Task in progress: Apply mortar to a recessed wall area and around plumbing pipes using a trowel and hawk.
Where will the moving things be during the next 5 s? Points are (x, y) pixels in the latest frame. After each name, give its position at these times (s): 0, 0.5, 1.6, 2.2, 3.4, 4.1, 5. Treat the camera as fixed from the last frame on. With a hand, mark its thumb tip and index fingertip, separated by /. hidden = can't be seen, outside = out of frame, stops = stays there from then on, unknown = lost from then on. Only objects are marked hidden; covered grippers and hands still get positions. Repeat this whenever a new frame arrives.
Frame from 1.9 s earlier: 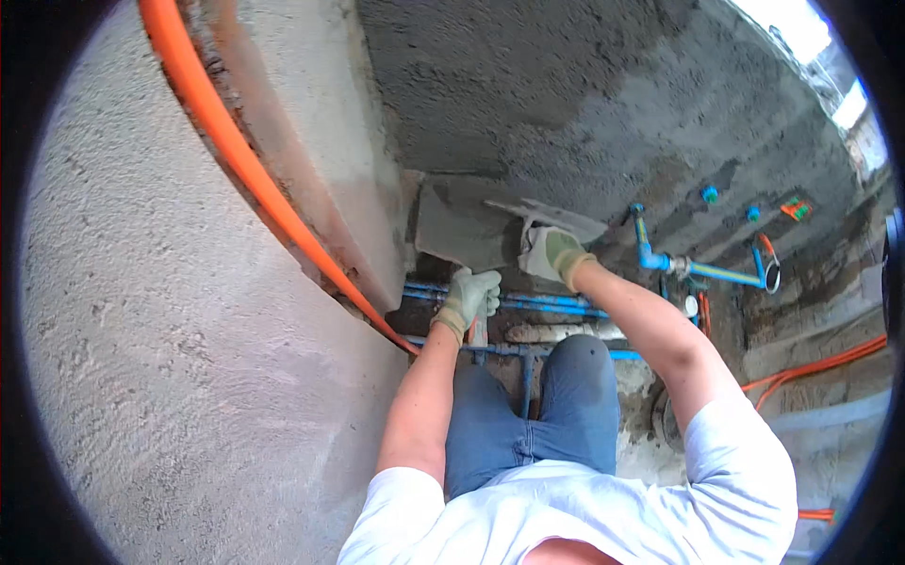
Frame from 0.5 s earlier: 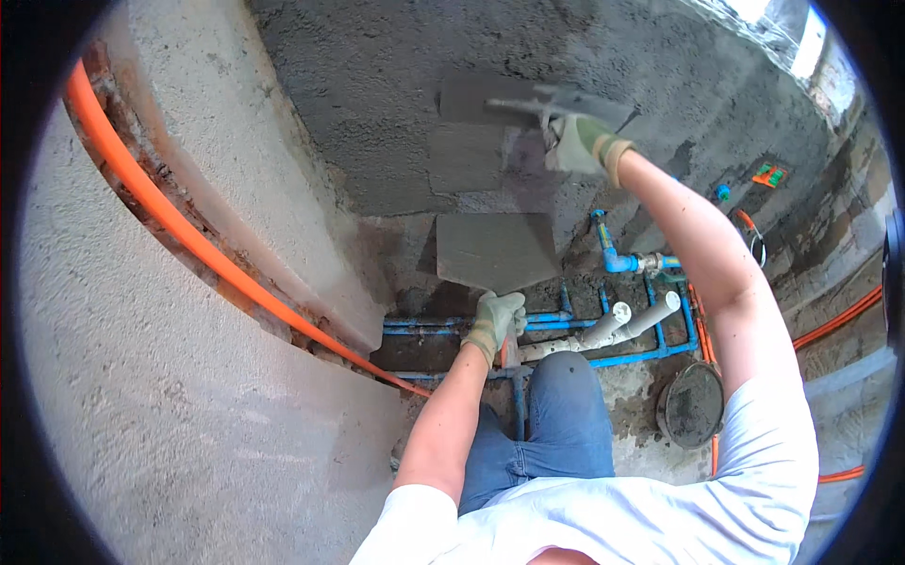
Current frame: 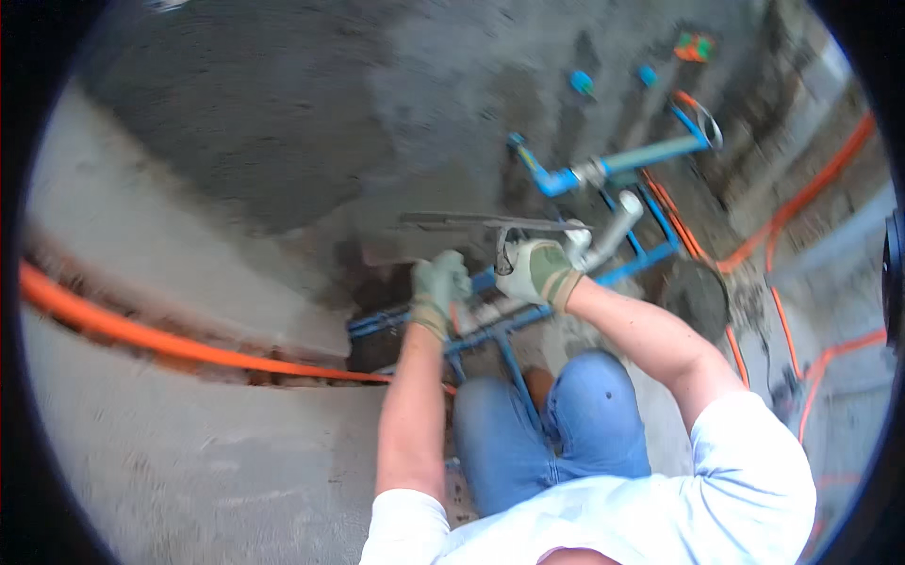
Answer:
rectangular steel plastering trowel: (492, 226) (744, 359) (728, 305) (725, 310) (534, 157) outside (539, 68)
square mortar hawk with handle: (421, 237) (520, 302) (643, 362) (633, 327) (435, 219) (470, 163) (463, 166)
left hand: (462, 252)/(456, 262) (502, 341)/(496, 338) (608, 387)/(600, 384) (614, 365)/(602, 367) (481, 280)/(472, 300) (513, 206)/(506, 219) (512, 210)/(497, 221)
right hand: (509, 267)/(514, 262) (721, 374)/(730, 381) (719, 330)/(720, 330) (706, 343)/(711, 348) (530, 179)/(524, 155) (505, 23)/(512, 23) (559, 105)/(561, 94)

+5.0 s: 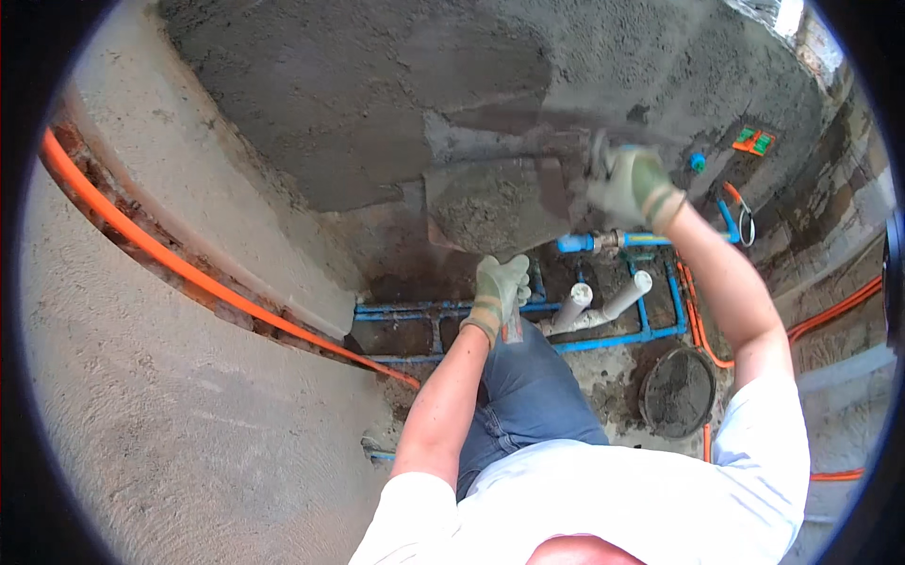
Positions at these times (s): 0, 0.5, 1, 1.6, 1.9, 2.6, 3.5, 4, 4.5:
rectangular steel plastering trowel: (587, 137) (512, 179) (517, 164) (498, 54) (528, 17) (538, 262) (562, 181) outside (637, 16)
square mortar hawk with handle: (496, 206) (471, 228) (512, 239) (503, 223) (506, 224) (483, 233) (505, 190) (567, 197) (551, 196)
left hand: (528, 260)/(512, 265) (523, 282)/(513, 300) (530, 303)/(518, 309) (533, 267)/(527, 276) (534, 268)/(529, 277) (519, 280)/(513, 289) (539, 255)/(532, 267) (592, 265)/(584, 276) (582, 246)/(577, 253)
right hand: (594, 179)/(602, 168) (516, 246)/(524, 239) (527, 197)/(530, 184) (513, 109)/(527, 102) (538, 78)/(551, 76) (553, 306)/(563, 297) (563, 237)/(576, 226) (582, 22)/(588, 24) (668, 72)/(660, 66)

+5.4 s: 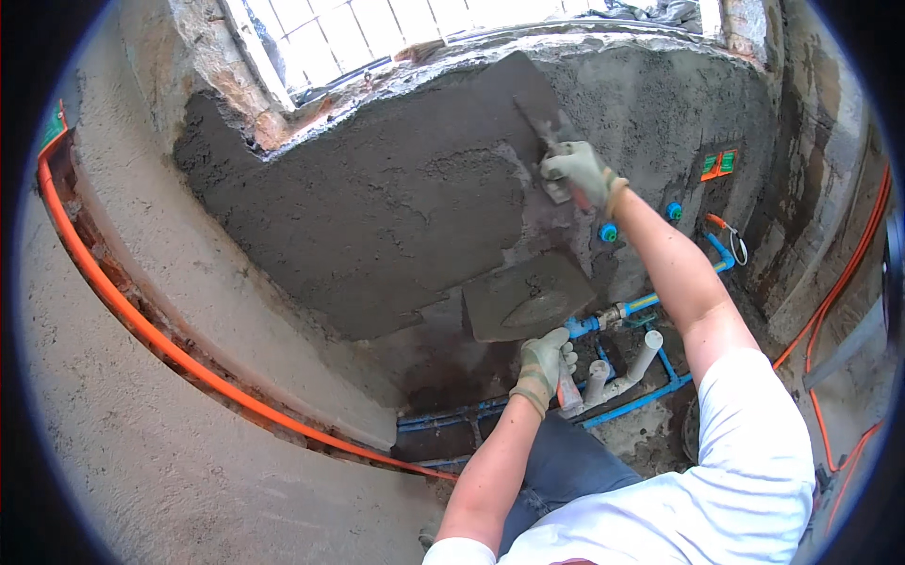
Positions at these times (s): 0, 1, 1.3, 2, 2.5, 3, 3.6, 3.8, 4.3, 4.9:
rectangular steel plastering trowel: (534, 124) (469, 99) (559, 253) (566, 286) (567, 101) (632, 116) (484, 142) (565, 104) (620, 166) (680, 339)
square mortar hawk with handle: (527, 297) (513, 306) (511, 310) (506, 301) (582, 275) (570, 271) (538, 296) (554, 290) (554, 288) (652, 394)
left hand: (566, 329)/(566, 335) (560, 332)/(556, 339) (571, 329)/(569, 337) (549, 350)/(544, 360) (609, 330)/(607, 337) (614, 313)/(616, 321) (581, 332)/(580, 336) (595, 325)/(592, 331) (593, 318)/(593, 325) (618, 435)/(622, 427)
right hand: (544, 168)/(549, 172) (480, 114)/(494, 102) (580, 286)/(584, 278) (583, 325)/(587, 318) (586, 140)/(595, 144) (647, 146)/(649, 149) (486, 185)/(493, 191) (568, 145)/(570, 147) (612, 218)/(622, 213) (671, 379)/(679, 372)

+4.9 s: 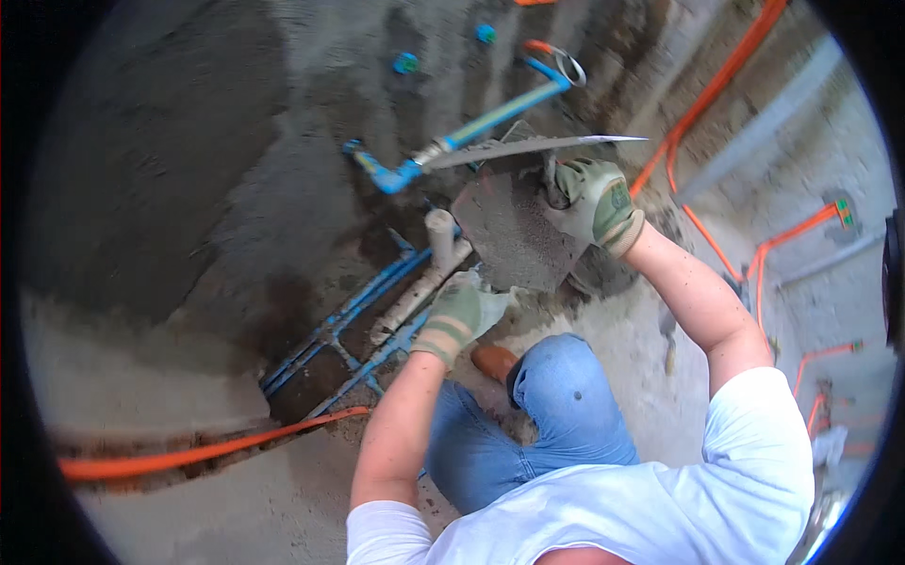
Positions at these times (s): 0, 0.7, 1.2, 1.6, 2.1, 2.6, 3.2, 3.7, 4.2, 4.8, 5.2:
rectangular steel plastering trowel: (534, 148) (646, 204) (620, 228) (621, 253) (589, 267) (443, 168) (391, 23) outside outside outside outside
square mortar hawk with handle: (518, 229) (561, 322) (558, 322) (560, 325) (517, 272) (390, 197) (373, 135) (382, 116) (380, 115) (356, 126) (316, 174)
left hand: (496, 288)/(497, 278) (533, 368)/(526, 372) (533, 358)/(532, 361) (529, 374)/(525, 373) (532, 328)/(526, 334) (457, 273)/(457, 258) (409, 192)/(407, 196) (445, 147)/(446, 155) (440, 137)/(446, 148) (421, 156)/(425, 163) (382, 206)/(384, 217)
right hand: (540, 198)/(548, 188) (629, 230)/(630, 228) (616, 255)/(618, 252) (619, 274)/(624, 267) (566, 303)/(579, 308) (472, 231)/(473, 204) (433, 66)/(434, 51) outside (392, 22)/(397, 14) outside outside

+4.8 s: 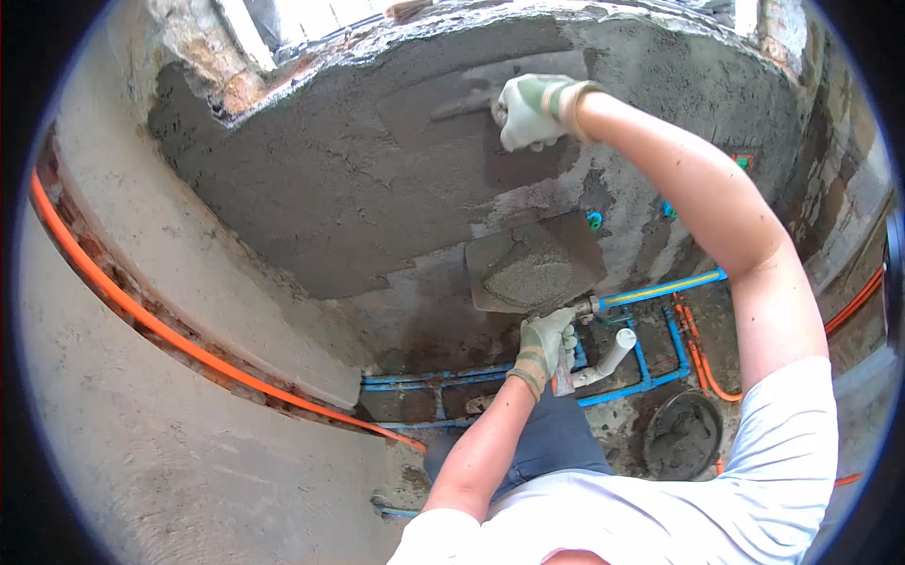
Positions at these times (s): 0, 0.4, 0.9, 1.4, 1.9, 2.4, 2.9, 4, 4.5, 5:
rectangular steel plastering trowel: (488, 96) (589, 116) (411, 190) (585, 91) (601, 241) (598, 245) (583, 194) (527, 165) (609, 139) (573, 259)
square mortar hawk with handle: (534, 263) (489, 287) (477, 310) (547, 271) (534, 272) (545, 277) (564, 291) (532, 278) (532, 281) (524, 282)
left hand: (571, 311)/(572, 318) (523, 336)/(521, 344) (506, 354)/(503, 367) (577, 322)/(574, 331) (575, 321)/(570, 329) (586, 331)/(588, 340) (590, 343)/(585, 350) (566, 321)/(568, 324) (561, 324)/(560, 332) (571, 344)/(564, 346)
right hand: (517, 141)/(527, 137) (601, 171)/(605, 170) (411, 238)/(420, 239) (591, 148)/(596, 154) (613, 291)/(619, 279) (597, 307)/(611, 298) (598, 231)/(602, 223) (550, 208)/(556, 200) (615, 189)/(624, 177) (596, 303)/(598, 292)

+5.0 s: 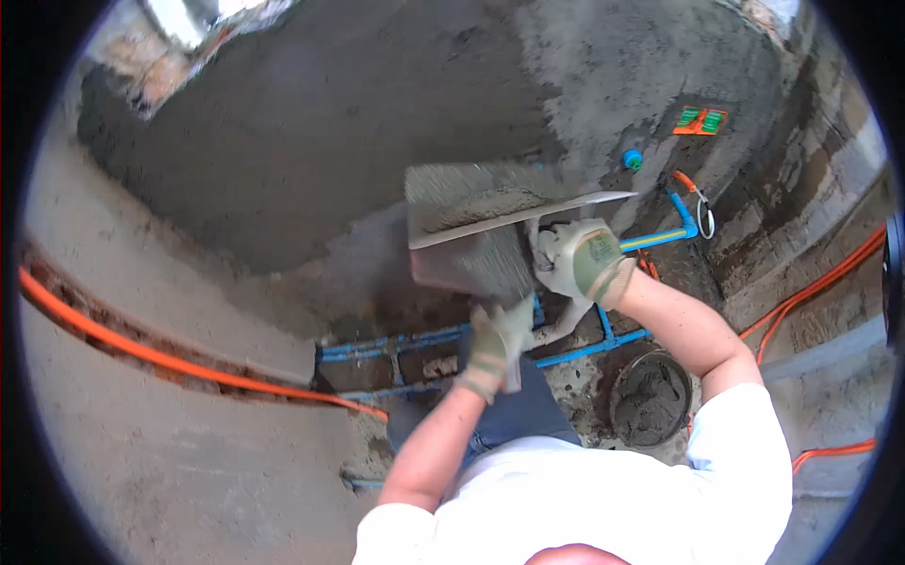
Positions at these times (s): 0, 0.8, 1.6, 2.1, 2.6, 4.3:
rectangular steel plastering trowel: (523, 216) outside (533, 45) (590, 18) (629, 107) (610, 397)
square mortar hawk with handle: (474, 240) (548, 224) (514, 233) (518, 231) (519, 226) (544, 394)
left hand: (526, 306)/(519, 308) (570, 294)/(565, 300) (550, 278)/(546, 283) (551, 277)/(549, 281) (559, 264)/(556, 273) (529, 430)/(522, 423)
right hand: (550, 264)/(552, 252) (605, 53)/(607, 48) (520, 96)/(516, 103) (580, 70)/(581, 77) (611, 157)/(618, 156) (521, 240)/(518, 234)

